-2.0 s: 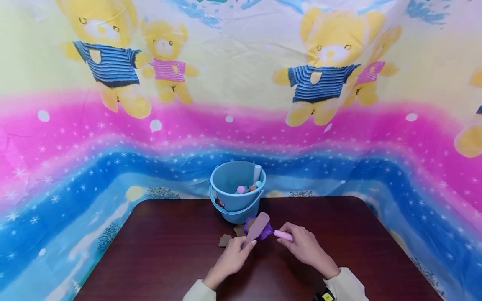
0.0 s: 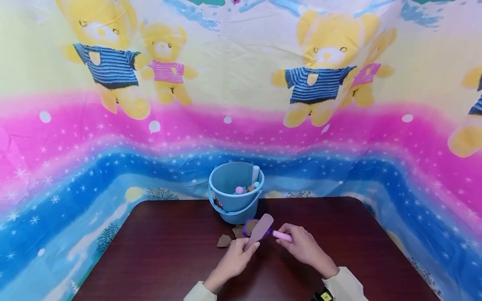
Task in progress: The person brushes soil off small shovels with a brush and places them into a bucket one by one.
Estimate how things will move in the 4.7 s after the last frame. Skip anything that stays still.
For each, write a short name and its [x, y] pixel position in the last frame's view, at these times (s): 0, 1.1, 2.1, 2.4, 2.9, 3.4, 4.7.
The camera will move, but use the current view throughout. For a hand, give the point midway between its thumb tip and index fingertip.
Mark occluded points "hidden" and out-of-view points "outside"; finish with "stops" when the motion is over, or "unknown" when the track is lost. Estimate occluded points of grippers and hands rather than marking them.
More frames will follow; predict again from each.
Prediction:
purple toy shovel with pink handle: [270, 232] [270, 231] [270, 231] [269, 230] [269, 231] [269, 231] [274, 224]
flat pink brush: [261, 228] [253, 227] [237, 224] [243, 223] [258, 226] [257, 226] [241, 223]
left hand: [257, 250] [250, 246] [237, 243] [243, 243] [259, 247] [257, 247] [242, 241]
right hand: [280, 239] [282, 239] [285, 240] [283, 239] [280, 239] [281, 239] [290, 234]

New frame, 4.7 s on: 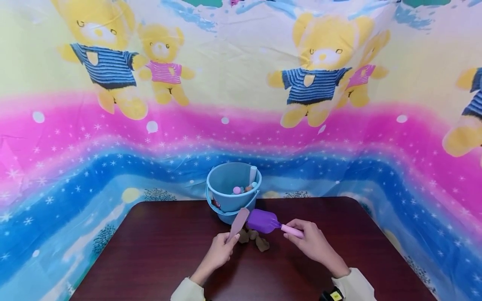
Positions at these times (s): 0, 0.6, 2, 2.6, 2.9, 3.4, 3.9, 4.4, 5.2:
purple toy shovel with pink handle: [272, 223] [271, 222] [269, 228] [271, 226] [273, 224] [273, 214] [268, 195] [255, 176] [236, 175]
flat pink brush: [239, 223] [240, 221] [247, 224] [239, 225] [234, 223] [230, 224] [219, 225] [210, 224] [203, 227]
left hand: [240, 241] [242, 241] [248, 244] [239, 242] [235, 240] [230, 242] [219, 243] [207, 242] [197, 240]
right hand: [288, 234] [287, 232] [282, 236] [287, 236] [289, 234] [289, 224] [283, 203] [269, 183] [245, 176]

